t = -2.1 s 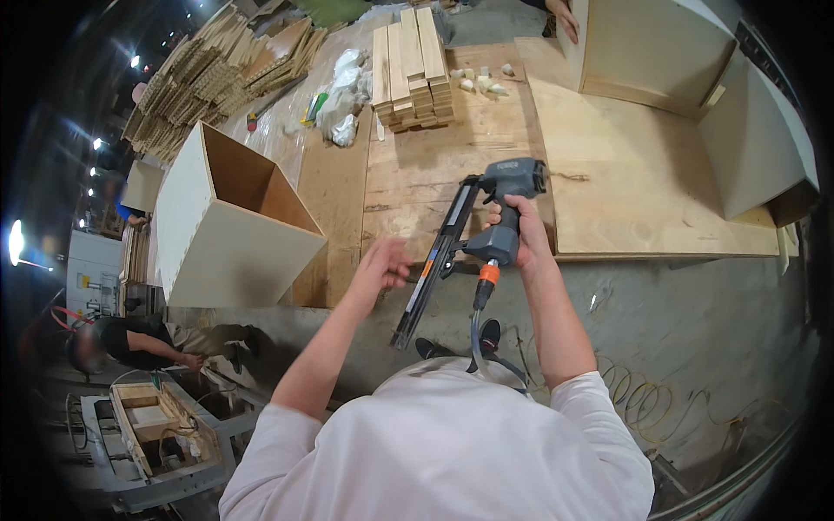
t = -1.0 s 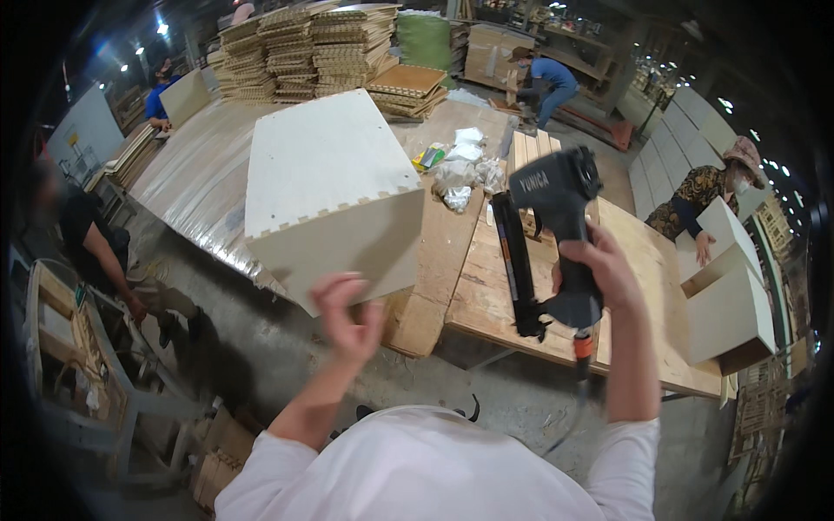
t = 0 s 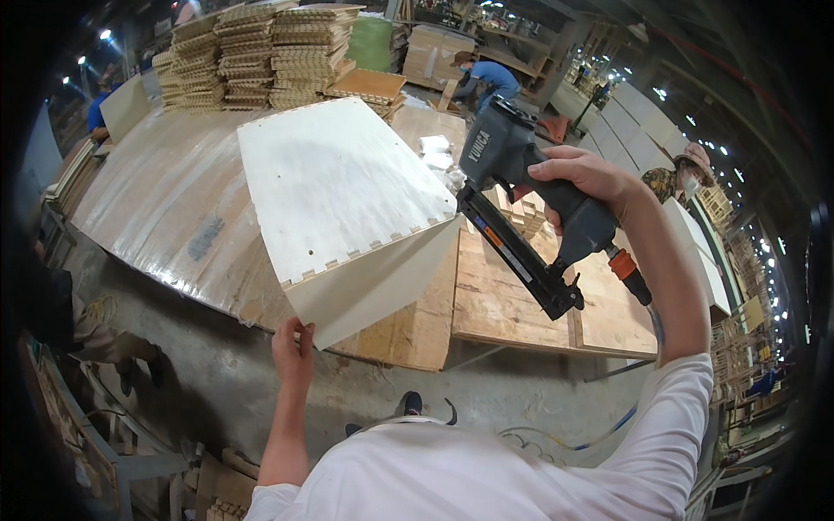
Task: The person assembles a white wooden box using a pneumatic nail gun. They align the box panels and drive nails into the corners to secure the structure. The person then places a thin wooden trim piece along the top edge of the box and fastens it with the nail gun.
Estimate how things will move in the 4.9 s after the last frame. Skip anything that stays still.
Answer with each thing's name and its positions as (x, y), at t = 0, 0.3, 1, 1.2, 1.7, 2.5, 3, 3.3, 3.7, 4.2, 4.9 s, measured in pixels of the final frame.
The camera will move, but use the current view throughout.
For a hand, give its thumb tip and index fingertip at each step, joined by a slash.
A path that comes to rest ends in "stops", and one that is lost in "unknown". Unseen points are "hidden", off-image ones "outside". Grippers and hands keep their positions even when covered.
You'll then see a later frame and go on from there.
gray pneumatic nail gun: (534, 195) (534, 197) (490, 203) (482, 198) (443, 206) (490, 246) (496, 266) (498, 204) (563, 216) (574, 197) (569, 218)
white wooden box: (352, 219) (352, 220) (342, 220) (340, 218) (332, 227) (325, 225) (365, 220) (343, 225) (334, 225) (377, 227) (377, 233)
left hand: (310, 327)/(303, 321) (311, 326)/(302, 321) (312, 325)/(303, 321) (314, 325)/(305, 321) (314, 338)/(305, 335) (246, 271)/(243, 274) (336, 330)/(327, 323) (445, 252)/(421, 214) (473, 353)/(470, 348) (345, 336)/(323, 325) (346, 343)/(331, 333)
right hand: (536, 170)/(528, 181) (533, 174)/(527, 183) (491, 183)/(485, 190) (489, 185)/(478, 188) (451, 194)/(438, 194) (511, 263)/(492, 241) (500, 283)/(493, 261) (495, 207)/(493, 190) (568, 225)/(564, 202) (591, 194)/(571, 180) (580, 213)/(564, 205)

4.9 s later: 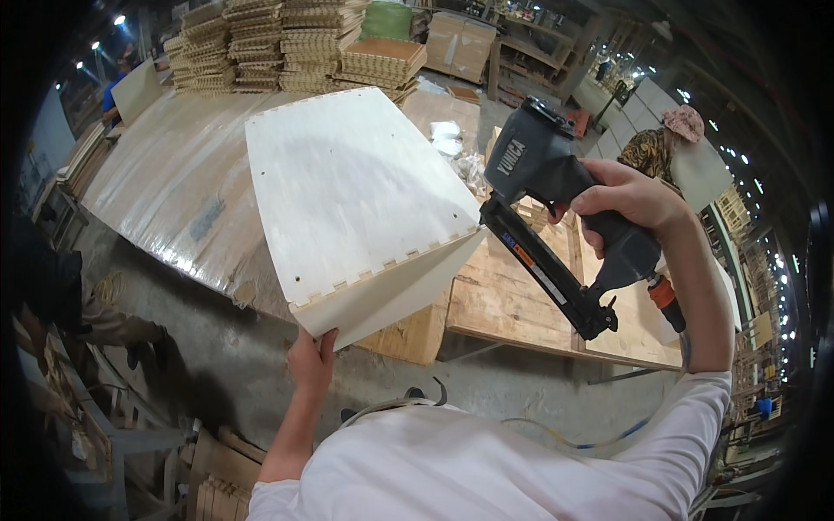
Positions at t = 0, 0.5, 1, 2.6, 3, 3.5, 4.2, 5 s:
gray pneumatic nail gun: (567, 211) (526, 214) (483, 220) (546, 285) (521, 305) (522, 306) (591, 232) (509, 163)
white wooden box: (365, 219) (358, 217) (353, 217) (368, 178) (278, 166) (273, 169) (364, 190) (330, 201)
left hand: (331, 330)/(317, 319) (334, 329)/(320, 320) (338, 328)/(321, 319) (291, 239)/(285, 224) (195, 159)/(210, 154) (307, 262)/(303, 252) (279, 194)/(295, 185) (255, 197)/(269, 190)
right hand: (578, 205)/(562, 195) (548, 219)/(528, 207) (512, 233)/(489, 213) (549, 293)/(552, 280) (521, 304)/(525, 296) (518, 306)/(521, 295) (594, 241)/(586, 221) (517, 157)/(506, 151)

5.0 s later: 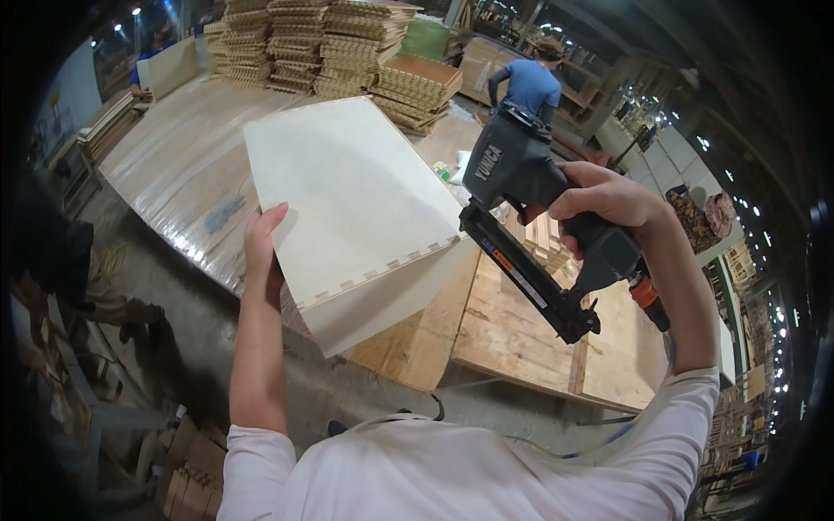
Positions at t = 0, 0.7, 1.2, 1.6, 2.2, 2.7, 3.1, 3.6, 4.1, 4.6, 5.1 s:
gray pneumatic nail gun: (545, 215) (502, 225) (434, 234) (397, 245) (604, 302) (621, 313) (597, 295) (623, 305) (615, 309) (576, 306) (497, 309)
white wooden box: (358, 221) (357, 225) (337, 228) (331, 230) (292, 228) (373, 225) (367, 236) (417, 257) (414, 257) (408, 253) (383, 251)
left hand: (284, 205)/(298, 199) (288, 202)/(299, 195) (290, 198)/(305, 196) (294, 199)/(306, 189) (275, 239)/(286, 214) (525, 322)/(543, 288) (289, 292)/(262, 271) (353, 355)/(336, 334) (353, 356)/(337, 336) (357, 356)/(338, 349) (361, 353)/(342, 348)
right hand: (554, 211)/(542, 202) (523, 233)/(503, 216) (462, 252)/(440, 236) (424, 278)/(405, 260) (626, 329)/(609, 285) (642, 335)/(628, 294) (625, 308)/(605, 273) (640, 301)/(625, 287) (629, 315)/(616, 298) (599, 332)/(577, 302) (523, 363)/(497, 325)

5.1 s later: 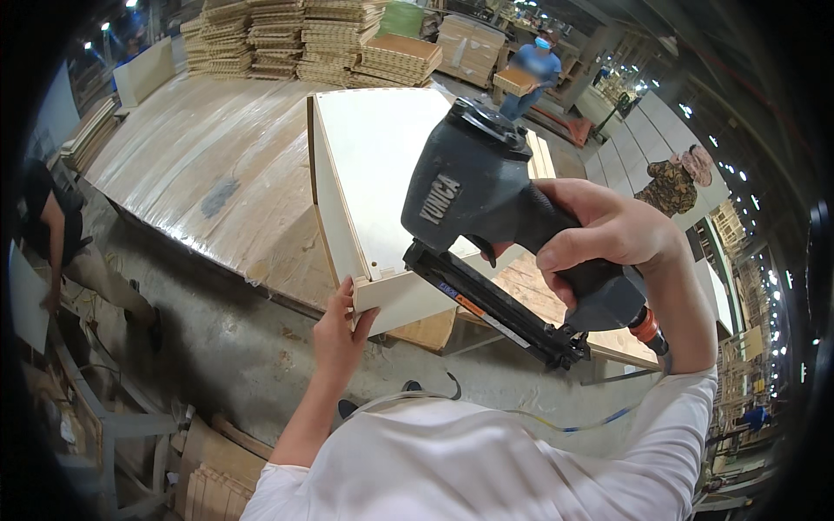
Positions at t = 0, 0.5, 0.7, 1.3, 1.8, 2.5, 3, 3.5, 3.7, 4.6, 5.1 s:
gray pneumatic nail gun: (508, 224) (609, 244) (584, 271) (538, 281) (531, 276) stops
white wooden box: (384, 208) (412, 202) (412, 202) (396, 207) (380, 223) (357, 207) (373, 196) stops
white plastic glue bag: (465, 191) (465, 191) (465, 191) (465, 191) (465, 191) (465, 191) (449, 192) (495, 184) (527, 164) (319, 240) (432, 203)
left hand: (372, 308)/(354, 305) (320, 316)/(313, 314) (293, 285)/(291, 290) (308, 153)/(307, 160) (274, 182)/(281, 192) (244, 179)/(228, 202) (261, 309)/(267, 310) (309, 339)/(319, 352) (332, 367)/(329, 376) (305, 411)/(305, 418) (312, 396)/(309, 402)
right hand: (541, 261)/(511, 237) (635, 253)/(613, 230) (588, 268)/(585, 265) (516, 288)/(529, 270) (466, 288)/(459, 283) (445, 213)/(442, 215) (439, 198)/(454, 186) (496, 180)/(486, 177) (530, 156)/(513, 144) (311, 249)/(312, 229) (420, 205)/(424, 193)

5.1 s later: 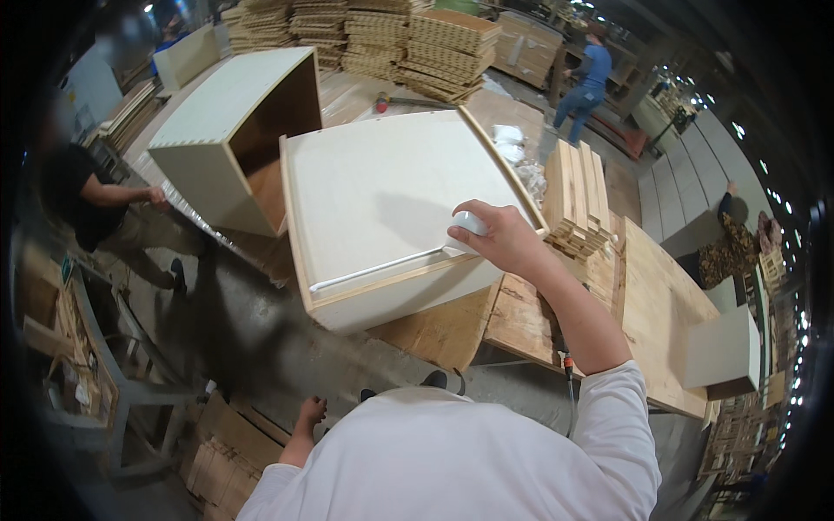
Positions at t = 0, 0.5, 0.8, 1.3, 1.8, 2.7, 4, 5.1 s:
white plastic glue bag: (465, 229) (550, 207) (570, 189) (529, 201) stops
thin wooden trim strip: hidden hidden hidden hidden (595, 180) (570, 172) (409, 243) (387, 276)
left hand: (328, 396)/(324, 400) (352, 381)/(347, 383) (359, 381)/(351, 387) (431, 371)/(417, 371) (697, 432)/(718, 445) (638, 501)/(656, 518) (420, 253)/(412, 230) (353, 305)/(359, 266)
right hand: (451, 232)/(458, 216) (534, 213)/(540, 199) (566, 184)/(560, 177) (523, 190)/(525, 188) (580, 205)/(590, 204) (577, 212)/(582, 207) (503, 229)/(483, 210) (455, 325)/(443, 270)

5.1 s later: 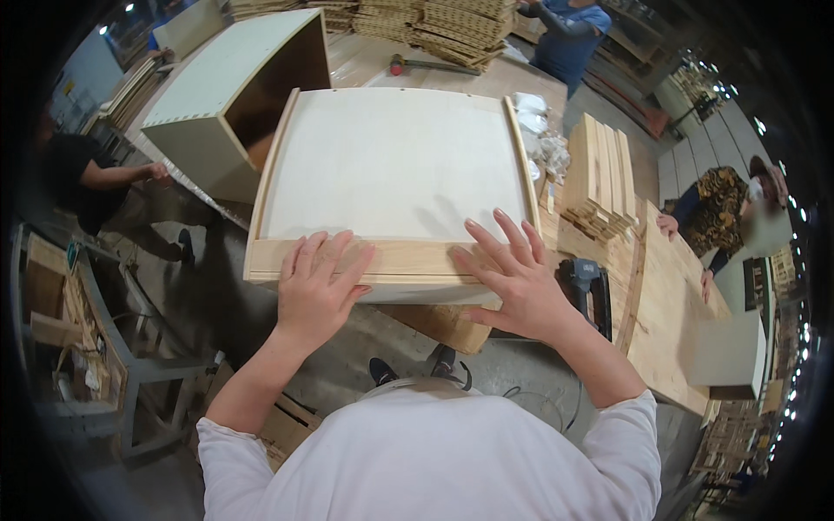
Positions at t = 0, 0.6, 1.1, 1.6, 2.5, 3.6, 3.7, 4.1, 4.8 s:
gray pneumatic nail gun: (586, 290) (581, 289) (606, 272) (564, 286) (586, 284) (570, 279) (572, 279) (554, 274) (526, 295)
white wooden box: (395, 195) (381, 185) (378, 186) (388, 184) (400, 174) (416, 176) (423, 174) (419, 181) (428, 182)
thin wooden trim strip: (397, 258) (404, 254) (416, 252) (420, 255) (473, 227) (491, 197) stops
left hand: (360, 288)/(367, 247) (463, 277)/(472, 251) (450, 274)/(457, 252) (446, 272)/(453, 249) (506, 228)/(511, 206) (516, 203)/(519, 182) (506, 211)/(511, 188) (470, 233)/(486, 209) (433, 263)/(449, 237)
right hand: (469, 312)/(458, 253) (564, 311)/(588, 279) (601, 301)/(596, 291) (572, 296)/(548, 289) (592, 299)/(569, 299) (573, 291)/(553, 295) (572, 291)/(552, 294) (559, 279)/(538, 275) (529, 313)/(507, 302)

